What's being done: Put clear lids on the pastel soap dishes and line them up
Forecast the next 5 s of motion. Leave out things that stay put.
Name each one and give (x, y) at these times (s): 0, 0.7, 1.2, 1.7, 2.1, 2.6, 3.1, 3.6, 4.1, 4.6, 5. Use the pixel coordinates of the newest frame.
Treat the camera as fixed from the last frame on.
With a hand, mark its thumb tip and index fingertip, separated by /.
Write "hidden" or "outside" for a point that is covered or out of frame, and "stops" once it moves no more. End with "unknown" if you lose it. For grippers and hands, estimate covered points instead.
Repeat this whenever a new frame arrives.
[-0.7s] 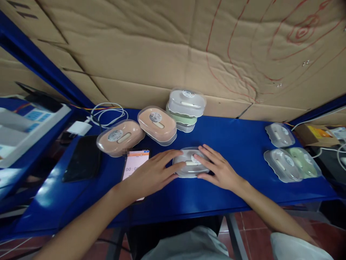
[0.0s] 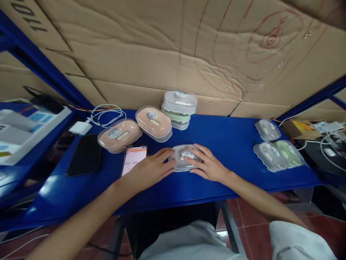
grey oval soap dish: (184, 159) (209, 172) (214, 166) (203, 156) (178, 141) (197, 148) stops
clear lid with sticker: (184, 156) (192, 165) (196, 162) (194, 135) stops
cream drip tray: hidden hidden hidden hidden hidden (184, 167) (184, 163) (167, 171) stops
grey scalloped soap dish: (270, 157) (269, 152) (218, 148) (223, 145) (223, 145) (224, 144) (244, 133) stops
clear lid with sticker: (271, 154) (269, 150) (219, 142) (211, 123) (211, 123) (211, 123) (211, 123) hidden hidden hidden hidden
grey scalloped soap dish: (180, 103) (180, 103) (180, 103) (180, 103) (180, 103) (180, 103) (180, 103) (195, 118) stops
clear lid with sticker: (181, 98) (181, 98) (181, 98) (181, 98) (181, 98) (181, 98) (181, 98) (201, 109) (214, 117) hidden hidden
peach scalloped soap dish: (154, 121) (154, 121) (154, 121) (154, 121) (154, 121) (154, 121) (154, 121) (156, 122) (160, 127) (176, 143) (173, 144)
clear lid with sticker: (152, 116) (152, 116) (152, 116) (152, 116) (152, 116) (152, 116) (152, 116) (153, 116) (158, 120) (204, 121) (211, 115)
left hand: (170, 167)/(174, 164) (180, 181)/(181, 169) (185, 175)/(184, 168) (190, 180)/(189, 173) (181, 177)/(187, 165) (186, 185)/(187, 175) (172, 181)/(184, 171) (143, 124)/(148, 112) (154, 130)/(154, 113) (158, 138)/(163, 126) (149, 146)/(163, 131)
right hand: (191, 171)/(183, 159) (261, 156)/(275, 144) (223, 146)/(220, 135) (202, 160)/(196, 150) (194, 176)/(188, 167) (223, 155)/(223, 146) (206, 128)/(201, 114) (206, 109)/(205, 104) (163, 131)/(159, 120) (217, 109)/(210, 115) (170, 160)/(170, 137)

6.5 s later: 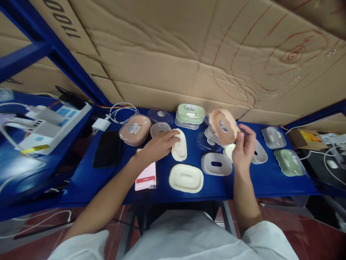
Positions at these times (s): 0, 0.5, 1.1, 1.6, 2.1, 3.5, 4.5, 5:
grey scalloped soap dish: (259, 152) (259, 152) (259, 152) (259, 152) (259, 152) (259, 152) (259, 152) (266, 160)
peach scalloped soap dish: (223, 126) (250, 131) stops
cream drip tray: (179, 144) (188, 151) stops
grey scalloped soap dish: (160, 131) (163, 136) (170, 130) (171, 130) (170, 131) (171, 143) stops
green oval soap dish: (190, 114) (190, 114) (185, 135) (190, 131) (191, 133) (216, 145) stops
clear lid with sticker: (190, 109) (189, 108) (207, 115) (207, 115) (207, 115) hidden hidden hidden
cream drip tray: hidden hidden hidden hidden (190, 142) (194, 149) stops
grey scalloped soap dish: (187, 125) (187, 125) (187, 125) (187, 125) (187, 125) (187, 125) (199, 103) (205, 120)
peach scalloped soap dish: (135, 130) (135, 130) (135, 130) (135, 130) (135, 130) hidden (162, 123) (185, 125)
cream drip tray: hidden hidden hidden hidden hidden hidden (164, 129) (185, 135)
left hand: (167, 144)/(179, 143) (155, 146)/(169, 137) (170, 140)/(175, 136) stops
right hand: (240, 134)/(238, 126) (197, 122)/(195, 109) (183, 137)/(184, 129) (199, 141)/(190, 131) (200, 137)/(189, 130) (209, 121)/(205, 111) (202, 117)/(198, 108) (259, 149)/(257, 141)

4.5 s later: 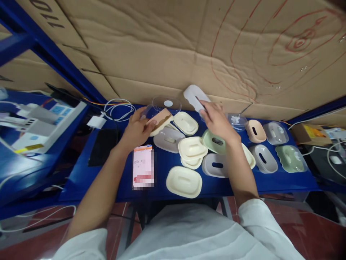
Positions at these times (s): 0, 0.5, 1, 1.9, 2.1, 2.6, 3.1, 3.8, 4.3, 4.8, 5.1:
cream drip tray: (184, 182) (184, 182) (187, 181) (190, 174) (190, 174) (190, 174) stops
grey scalloped soap dish: (263, 158) (266, 158) (258, 148) (241, 140) stops
grey scalloped soap dish: (197, 98) (206, 116) stops
peach scalloped soap dish: (159, 120) (182, 121) (180, 118) stops
cream drip tray: (162, 126) (183, 132) (168, 126) stops
grey oval soap dish: (276, 133) (276, 133) (276, 133) (276, 133) (274, 132) (260, 129) (262, 129) (225, 122) stops
clear lid with sticker: (277, 131) (277, 131) (277, 131) (277, 131) (274, 129) (237, 119) (237, 119) hidden hidden hidden hidden
green scalloped soap dish: (291, 159) (291, 159) (291, 159) (291, 159) (291, 159) (291, 159) (291, 159) (286, 153) (286, 161) (286, 161) (281, 158)
clear lid with sticker: (292, 157) (292, 157) (292, 157) (292, 157) (292, 157) (292, 157) (292, 157) (287, 151) (288, 152) (228, 116) (228, 116)
left hand: (156, 123)/(155, 123) (173, 128)/(179, 123) (194, 198)/(198, 183) (199, 188)/(200, 172) (198, 188)/(199, 172) (198, 186)/(199, 171) stops
right hand: (201, 113)/(196, 104) (261, 146)/(258, 138) (257, 157)/(254, 150) (276, 136)/(288, 131) (273, 135)/(278, 130) (251, 132)/(259, 120) (263, 131)/(263, 132) (276, 152)/(288, 145) (277, 154)/(288, 148) (258, 128)/(262, 117) (272, 161)/(277, 159)

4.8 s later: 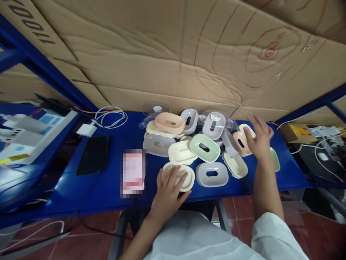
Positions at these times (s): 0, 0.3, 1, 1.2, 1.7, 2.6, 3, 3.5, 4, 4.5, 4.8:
grey oval soap dish: (212, 174) (212, 174) (212, 174) (212, 174) (210, 170) (183, 180) (186, 182) (182, 183) (181, 183) (183, 183) (184, 182)
green oval soap dish: (205, 147) (205, 147) (205, 147) (203, 147) (208, 136) (208, 136) (216, 167) (219, 169) stops
green scalloped soap dish: (275, 160) (269, 157) (179, 119) stops
clear lid with sticker: (217, 119) (217, 119) (217, 119) (217, 119) (217, 119) (217, 119) (217, 119) (217, 119) (217, 119) (209, 143) (183, 180)
left hand: (190, 189)/(188, 174) (190, 188)/(189, 174) (185, 193)/(189, 181) (185, 188)/(187, 176) (180, 195)/(186, 188) (173, 196)/(181, 181) (177, 197)/(182, 186) (174, 198)/(179, 187) (172, 198)/(177, 191) (174, 197)/(178, 187) (176, 195)/(171, 172)
right hand: (245, 129)/(247, 119) (262, 160)/(267, 158) (213, 131)/(212, 117) (203, 161)/(203, 146) (215, 156)/(209, 146) (185, 199)/(177, 189) (212, 182)/(210, 171) (230, 149)/(234, 140) (202, 140)/(198, 130) (210, 156)/(212, 140) (189, 200)/(186, 181)

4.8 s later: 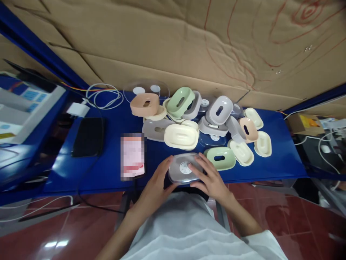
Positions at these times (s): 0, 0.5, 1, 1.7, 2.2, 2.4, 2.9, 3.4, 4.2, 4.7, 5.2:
grey oval soap dish: (185, 168) (184, 167) (184, 169) (286, 145) (292, 149) stops
cream drip tray: (241, 152) (241, 152) (241, 152) (241, 152) (240, 149) (243, 149) (212, 161) (201, 175) hidden hidden hidden
green oval soap dish: (220, 158) (220, 158) (220, 158) (220, 158) (201, 168) (186, 168) (177, 163) (197, 164) (186, 163) (178, 166) (190, 168)
clear lid with sticker: (185, 167) (184, 165) (184, 166) (284, 142) (289, 145) stops
left hand: (176, 180)/(172, 158) (175, 178)/(175, 159) (177, 179)/(173, 159) (202, 185)/(212, 174) (193, 179)/(196, 177) (178, 181)/(182, 178) (170, 177)/(173, 174) (188, 179)/(192, 175) (177, 176)/(183, 172) (171, 180)/(176, 175) (182, 179)/(186, 176)
right hand: (190, 185)/(187, 168) (190, 179)/(184, 164) (190, 179)/(183, 165) (279, 147)/(290, 144) (236, 144)/(240, 133) (240, 160)/(243, 152) (229, 161)/(233, 149) (219, 171)/(220, 160) (195, 177)/(190, 170) (210, 143)/(210, 129) (237, 145)/(237, 137)

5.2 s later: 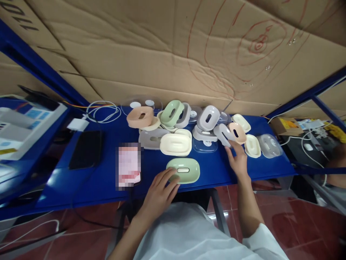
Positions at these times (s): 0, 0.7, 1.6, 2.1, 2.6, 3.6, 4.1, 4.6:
grey scalloped soap dish: (223, 135) (224, 138) (224, 138) (224, 138) (224, 138) (213, 153) (180, 170) (180, 171)
green oval soap dish: (183, 170) (184, 167) (180, 169) (188, 169) (262, 118) (257, 123) stops
cream drip tray: (176, 144) (176, 144) (176, 144) (176, 144) (176, 144) (186, 174) hidden hidden
clear lid with sticker: (225, 118) (227, 117) (179, 167) (188, 167) (263, 116) (258, 121) stops
left hand: (176, 184)/(180, 180) (177, 180)/(180, 176) (174, 182)/(176, 170) (175, 185)/(178, 173) (176, 181)/(180, 175) (176, 186)/(180, 178) (172, 185)/(177, 173) (172, 186)/(178, 177)
right hand: (226, 147)/(226, 141) (227, 116)/(227, 111) (189, 180)/(183, 169) (197, 180)/(194, 167) (262, 116)/(263, 114) (211, 167)/(211, 156) (183, 185)/(175, 175) (184, 186)/(179, 178)

